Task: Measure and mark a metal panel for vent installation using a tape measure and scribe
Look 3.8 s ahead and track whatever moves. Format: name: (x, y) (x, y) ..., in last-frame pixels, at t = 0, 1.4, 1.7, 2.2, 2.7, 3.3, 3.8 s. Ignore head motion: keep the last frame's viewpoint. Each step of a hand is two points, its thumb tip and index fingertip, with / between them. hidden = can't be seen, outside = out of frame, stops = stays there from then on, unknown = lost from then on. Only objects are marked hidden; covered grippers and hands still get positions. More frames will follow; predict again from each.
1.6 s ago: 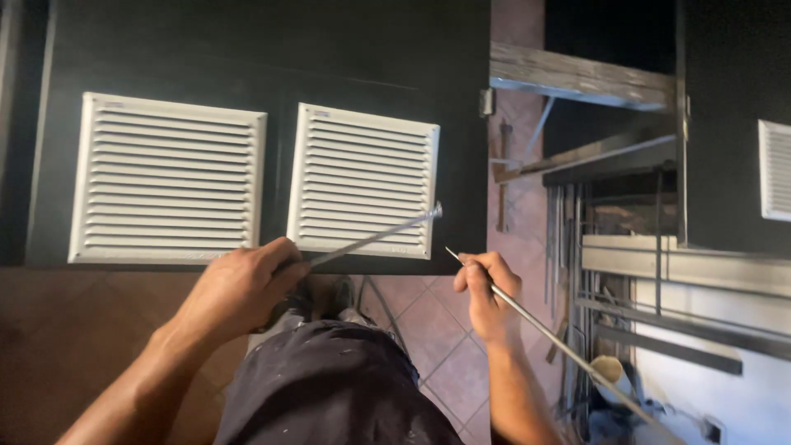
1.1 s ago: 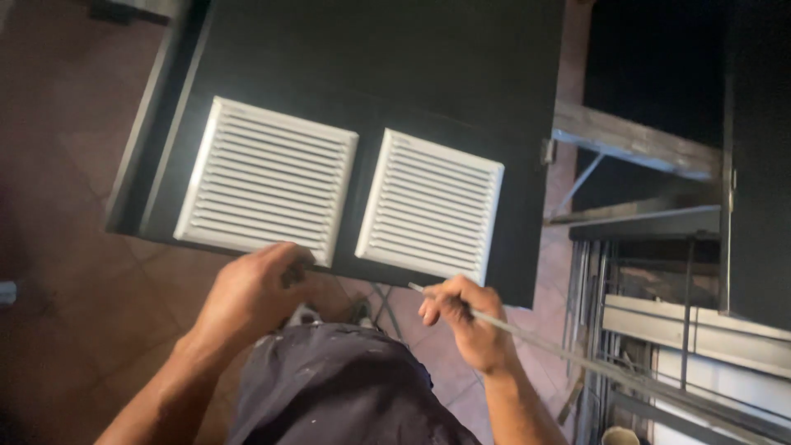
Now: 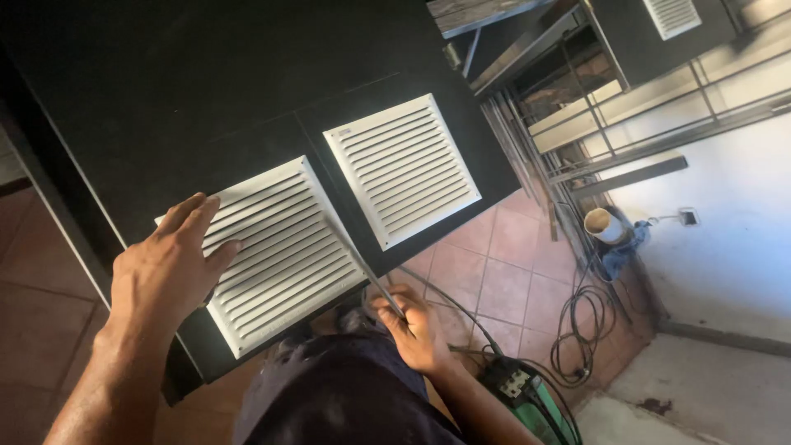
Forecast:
white louvered vent cover: (263, 255) (226, 248) (226, 248) (204, 247) (190, 134) (191, 4) (191, 4)
yellow and gray tape measure: hidden (331, 327) (353, 289) (328, 297) (346, 305) (353, 291) (253, 240)
long metal scribe: (367, 269) (306, 261) (341, 201) (298, 224) (358, 214) (354, 202) (451, 177)
left hand: (233, 243)/(213, 198) (302, 295)/(300, 290) (239, 287)/(225, 265) (162, 323)/(124, 286) (124, 168)/(129, 168) (139, 56)/(106, 41) (271, 234)/(265, 208)
right hand: (382, 309)/(375, 305) (307, 360)/(319, 311) (345, 301)/(348, 271) (320, 311)/(328, 293) (341, 316)/(334, 278) (344, 301)/(355, 278) (400, 254)/(384, 253)

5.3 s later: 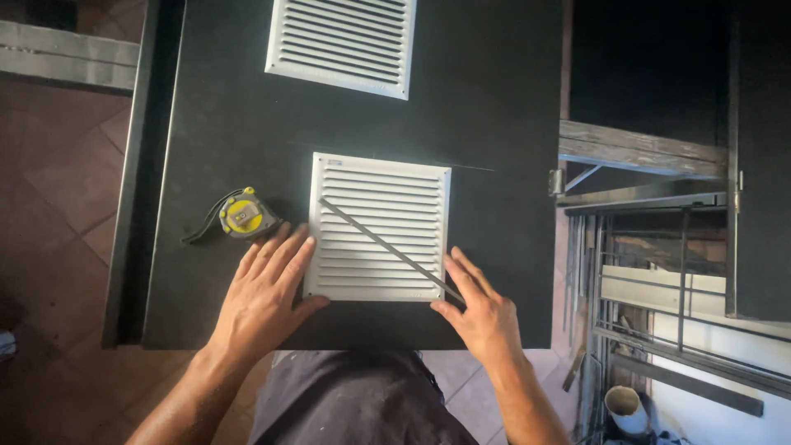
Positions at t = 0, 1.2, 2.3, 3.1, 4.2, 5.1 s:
long metal scribe: (398, 253) (385, 262) (383, 264) (381, 264) (383, 256) (444, 241)
left hand: (325, 307)/(314, 239) (306, 297)/(300, 250) stops
right hand: (431, 306)/(439, 262) (426, 294)/(430, 267) (426, 290)/(430, 262) (427, 289)/(428, 269) (426, 296)/(428, 270) (450, 283)/(447, 269)

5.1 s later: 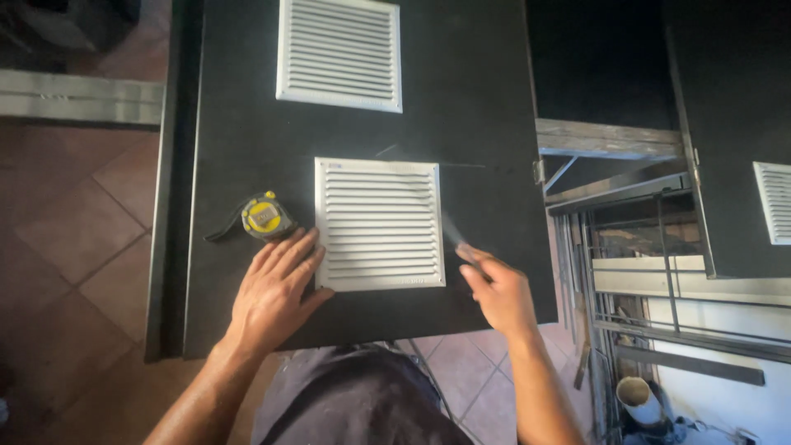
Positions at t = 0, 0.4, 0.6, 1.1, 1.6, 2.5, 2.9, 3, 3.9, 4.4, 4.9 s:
long metal scribe: (451, 230) (579, 296) (494, 261) (457, 214) (456, 207) (456, 208) (457, 208) (456, 209) (456, 209) (455, 211) (461, 217)
left hand: (331, 293)/(323, 251) (337, 279)/(335, 247) (360, 244)/(357, 215) (340, 201)/(330, 174) stops
right hand: (461, 267)/(457, 256) (553, 260)/(531, 257) (473, 220)/(474, 209) (425, 210)/(440, 190) (426, 202)/(441, 192) (425, 206)/(441, 192) (425, 206)/(441, 192) (425, 207)/(441, 192) (425, 205)/(441, 193) (424, 203)/(440, 192) (437, 198)/(446, 186)

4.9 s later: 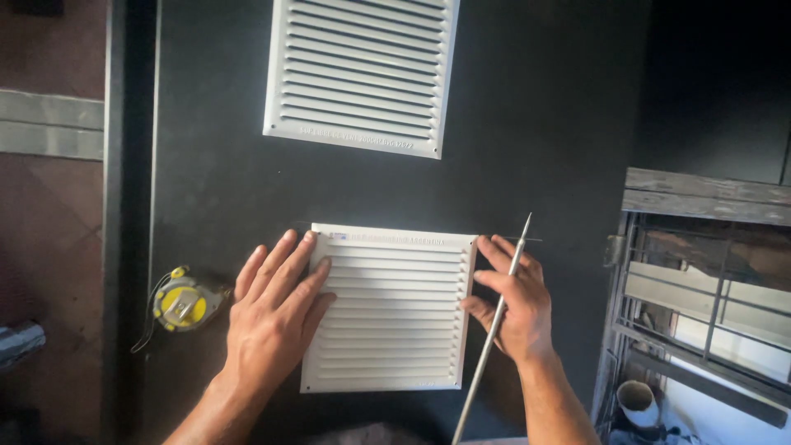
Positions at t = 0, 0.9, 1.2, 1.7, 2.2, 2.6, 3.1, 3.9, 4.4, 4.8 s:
yellow and gray tape measure: (185, 304) outside outside (388, 391) (375, 275) (371, 266) (382, 233) (382, 239) (377, 274) (371, 279)
long metal scribe: (491, 334) (470, 352) (468, 368) (664, 312) (642, 226) (644, 223) (654, 188) (648, 181) (664, 221) (651, 226)
left hand: (331, 289)/(328, 264) outside/(340, 400) outside (411, 404)/(417, 385) (412, 285)/(397, 285) (413, 272)/(394, 274) (420, 233)/(397, 238) (421, 222)/(407, 234) (414, 265)/(385, 275) (406, 269)/(382, 282)
right hand: (464, 301)/(479, 277) outside/(405, 400) outside (592, 369)/(584, 361) (602, 259)/(602, 260) (604, 265)/(604, 268) (620, 224)/(620, 223) (620, 228)/(623, 227) (617, 271)/(621, 274) (605, 274)/(607, 270)

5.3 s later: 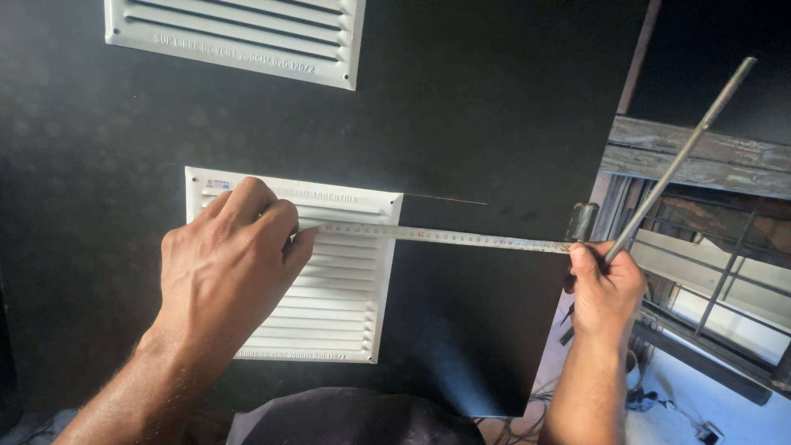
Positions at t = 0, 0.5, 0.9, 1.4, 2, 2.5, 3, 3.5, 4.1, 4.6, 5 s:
yellow and gray tape measure: (278, 239) (274, 301) (268, 347) (270, 352) (271, 351) (270, 355) (205, 424) (86, 341) (61, 357) stops
long metal scribe: (659, 192) (636, 228) (614, 289) (608, 298) (607, 297) (608, 299) outside (478, 372) (405, 420) (401, 426) (393, 425)
left hand: (304, 228)/(276, 244) (309, 295)/(269, 310) (302, 352)/(268, 361) (301, 354)/(270, 362) (301, 356)/(272, 361) (301, 358)/(272, 368) (249, 415)/(233, 414) (135, 317)/(117, 306) (330, 321)/(347, 235) (330, 319)/(350, 231) (328, 316)/(348, 229)
right hand: (577, 246)/(581, 253) (572, 281)/(572, 281) (554, 330)/(554, 329) (551, 339)/(551, 340) (549, 338)/(551, 338) (553, 339)/(553, 340) outside/(558, 444) (457, 444)/(467, 409) outside/(413, 431) outside/(407, 439) outside/(401, 442)

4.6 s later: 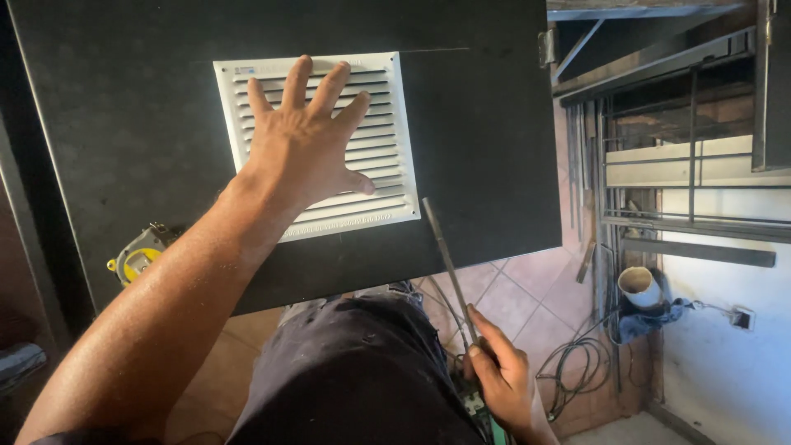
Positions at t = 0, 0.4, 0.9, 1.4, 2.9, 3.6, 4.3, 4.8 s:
long metal scribe: (460, 297) (452, 299) (471, 289) (573, 240) (576, 223) (583, 221) (564, 218) (475, 119)
left hand: (368, 194)/(364, 100) (366, 191)/(362, 99) (368, 192)/(365, 97) (367, 189)/(367, 95) (365, 187)/(367, 95) (366, 187)/(368, 94) (366, 189)/(366, 93) (324, 184)/(303, 96)
right hand: (473, 349)/(469, 307) (470, 353)/(465, 312) (477, 342)/(471, 315) (523, 221)/(511, 217) (527, 209)/(516, 210) (527, 209)/(516, 209) (533, 215)/(518, 224) (474, 200)/(465, 217)

